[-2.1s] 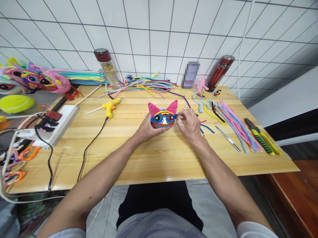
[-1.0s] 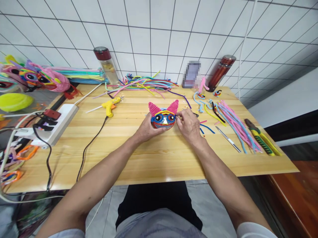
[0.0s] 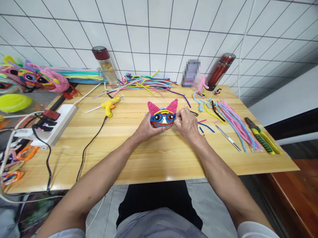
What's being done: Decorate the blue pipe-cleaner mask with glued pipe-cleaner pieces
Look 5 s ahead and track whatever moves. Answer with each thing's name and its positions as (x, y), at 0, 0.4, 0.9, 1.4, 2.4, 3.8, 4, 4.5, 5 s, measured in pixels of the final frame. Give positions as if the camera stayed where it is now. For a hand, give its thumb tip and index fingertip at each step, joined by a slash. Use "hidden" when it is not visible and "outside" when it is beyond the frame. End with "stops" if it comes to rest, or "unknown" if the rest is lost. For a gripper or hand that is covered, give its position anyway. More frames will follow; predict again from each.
right hand: (178, 117)/(176, 118) (186, 113)/(188, 115) (175, 121)/(173, 122) (176, 121)/(174, 123) (176, 118)/(176, 121) (169, 126)/(170, 115) stops

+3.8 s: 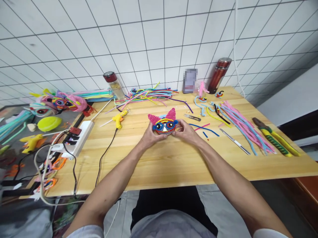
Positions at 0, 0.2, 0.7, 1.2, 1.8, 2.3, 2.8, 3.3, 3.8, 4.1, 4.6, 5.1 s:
short pink pipe-cleaner piece: (221, 125) (221, 125) (221, 125) (221, 125) (221, 125) (221, 125) (221, 125) (221, 125) (207, 131) (198, 135) (181, 142) (178, 141)
left hand: (168, 135)/(159, 122) (168, 134)/(159, 122) (168, 134)/(160, 121) (168, 135)/(160, 120) (167, 132)/(158, 121) (167, 131)/(158, 120) (166, 131)/(157, 117) (145, 119)/(145, 125) (180, 146)/(173, 152) (187, 155)/(183, 159) (179, 145)/(178, 144) (172, 143)/(172, 145)
right hand: (172, 133)/(172, 123) (172, 132)/(172, 124) (172, 132)/(173, 125) (174, 133)/(172, 123) (174, 132)/(171, 122) (173, 130)/(172, 121) (174, 129)/(174, 119) (241, 121)/(234, 118) (220, 125)/(218, 125) (220, 121)/(218, 122) (181, 144)/(180, 141) (175, 144)/(173, 145)

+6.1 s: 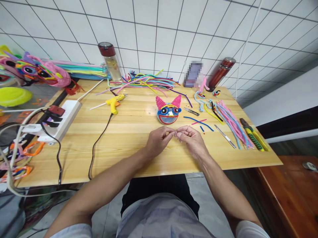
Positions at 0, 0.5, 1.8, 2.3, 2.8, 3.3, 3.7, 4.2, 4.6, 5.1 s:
short pink pipe-cleaner piece: (176, 132) (176, 133) (178, 133) (178, 132) (178, 132) (178, 133) (178, 133) (181, 130) (184, 129) (178, 116)
left hand: (175, 132)/(174, 133) (174, 134)/(176, 133) (176, 137)/(178, 132) (176, 136)/(179, 133) (176, 136)/(179, 132) (176, 137)/(180, 132) (176, 138)/(180, 134) (165, 118)/(151, 106) (173, 122)/(164, 105) (174, 125)/(165, 112)
right hand: (176, 134)/(178, 131) (175, 134)/(177, 131) (178, 133)/(179, 132) (178, 133)/(179, 132) (179, 133)/(179, 134) (180, 132)/(179, 134) (179, 133)/(178, 135) (183, 132)/(182, 134) (186, 130)/(185, 133) (179, 117)/(180, 121)

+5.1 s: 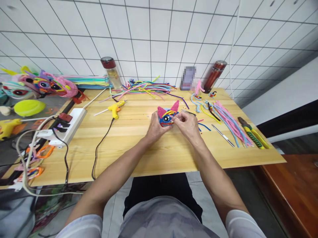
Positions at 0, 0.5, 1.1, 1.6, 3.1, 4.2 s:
blue pipe-cleaner mask with pink ears: (167, 116) (169, 118) (170, 118) (166, 117) (160, 105) (160, 105)
short pink pipe-cleaner piece: (172, 117) (174, 118) (171, 119) (175, 122) (171, 125) (174, 126)
left hand: (171, 126)/(162, 114) (171, 127)/(163, 111) (172, 127)/(165, 112) (175, 130)/(156, 108) (168, 124)/(169, 126) (173, 129)/(174, 129)
right hand: (174, 118)/(175, 121) (174, 119)/(175, 122) (173, 119)/(174, 122) (176, 122)/(177, 126) (171, 125)/(172, 128) (174, 125)/(175, 127)

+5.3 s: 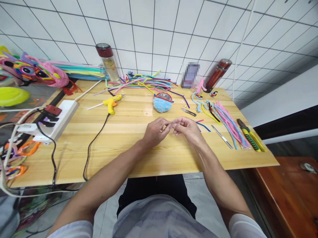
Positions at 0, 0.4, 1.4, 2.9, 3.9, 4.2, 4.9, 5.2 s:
blue pipe-cleaner mask with pink ears: (162, 102) (162, 102) hidden (169, 117) stops
short pink pipe-cleaner piece: (171, 124) (179, 114) (183, 109) (174, 114) (175, 116) (174, 115) (175, 117) (175, 117)
left hand: (170, 125)/(171, 126) (159, 92)/(153, 100) unknown
right hand: (171, 125)/(173, 124) (180, 114)/(180, 114) (183, 110)/(183, 109) (177, 116)/(172, 115) (177, 118)/(175, 119) (178, 117)/(175, 116) (177, 120)/(173, 117) (177, 120)/(174, 117)

